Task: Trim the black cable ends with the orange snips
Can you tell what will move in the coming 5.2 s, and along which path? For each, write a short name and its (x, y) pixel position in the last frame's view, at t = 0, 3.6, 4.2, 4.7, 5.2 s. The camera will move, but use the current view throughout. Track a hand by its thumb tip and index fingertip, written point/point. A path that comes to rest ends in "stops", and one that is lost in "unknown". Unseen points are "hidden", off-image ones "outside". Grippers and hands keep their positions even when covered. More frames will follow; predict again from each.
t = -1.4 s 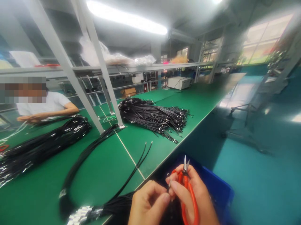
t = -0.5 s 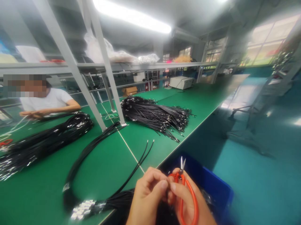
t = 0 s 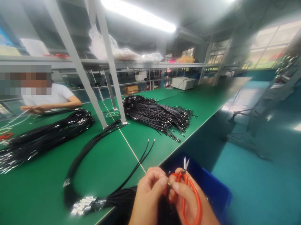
black cable: (168, 184) (166, 177) (167, 175) (175, 180) (173, 182)
left hand: (187, 178)/(186, 188) (184, 181)/(186, 186) (186, 181)/(188, 187) (190, 185)/(193, 191) (190, 185)/(193, 192)

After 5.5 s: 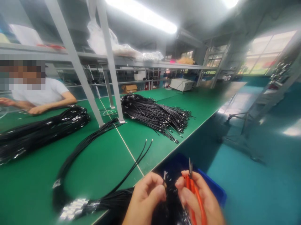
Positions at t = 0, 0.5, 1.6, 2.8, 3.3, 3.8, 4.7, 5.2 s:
orange snips: (192, 185) (201, 185) (202, 193) hidden hidden (192, 178) (199, 178) (186, 179)
black cable: (165, 184) (164, 179) (184, 188) (178, 184) (182, 200) hidden hidden hidden
black cable: (143, 156) (143, 156) (143, 156) (143, 156) (143, 156) (155, 145) (171, 185) (175, 188)
left hand: (187, 185)/(183, 192) (186, 182)/(184, 188) (198, 189)/(204, 197) (193, 188)/(199, 195) (194, 194)/(197, 195) (177, 144)/(175, 141) (191, 193)/(184, 201) (193, 194)/(186, 202)
right hand: (202, 184)/(203, 175) (212, 182)/(211, 175) (210, 185)/(216, 179) unknown

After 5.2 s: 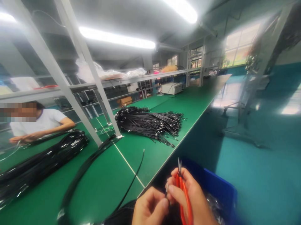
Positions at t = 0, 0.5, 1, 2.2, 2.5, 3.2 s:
orange snips: (182, 185) (179, 186) (178, 188) (182, 188) (176, 196) (192, 192)
black cable: (166, 194) (165, 191) (159, 191) (158, 187) (158, 185) (163, 189)
left hand: (188, 198)/(186, 208) (186, 189)/(185, 195) (182, 187)/(181, 192) (183, 192)/(181, 202) (184, 192)/(182, 204) (182, 191)/(187, 196)
right hand: (186, 185)/(192, 176) (186, 186)/(188, 180) (189, 186)/(190, 179) (185, 180)/(190, 176) (181, 183)/(184, 182) (193, 183)/(200, 178)

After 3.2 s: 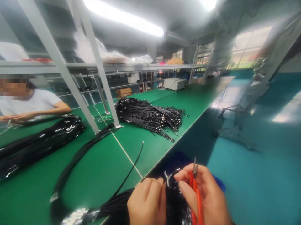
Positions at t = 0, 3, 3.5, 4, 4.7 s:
orange snips: (195, 186) hidden hidden (187, 181) (187, 180)
left hand: (182, 183)/(187, 188) (182, 183)/(181, 189) (183, 184)/(183, 190) (188, 184)/(188, 192) (187, 182)/(186, 190)

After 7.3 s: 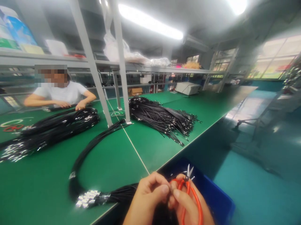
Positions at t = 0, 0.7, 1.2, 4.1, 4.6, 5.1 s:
orange snips: (188, 187) (188, 190) (188, 189) hidden hidden (193, 196)
black cable: (170, 186) (173, 187) (171, 183) (164, 178) (167, 181) (175, 186)
left hand: (191, 185)/(188, 193) (192, 183)/(190, 189) (181, 186)/(190, 185) (185, 186)/(187, 188) (187, 189)/(191, 195) (191, 191)/(193, 199)
right hand: (195, 187)/(196, 179) (195, 187)/(196, 181) (195, 185)/(200, 194) unknown

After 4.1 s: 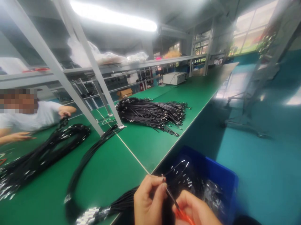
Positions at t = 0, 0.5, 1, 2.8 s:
orange snips: hidden hidden (194, 190) (189, 203)
black cable: (164, 181) (167, 183) (175, 185) (170, 189)
left hand: (185, 183)/(187, 184) (187, 185)/(192, 190) (192, 186)/(195, 193) (192, 190)/(188, 196)

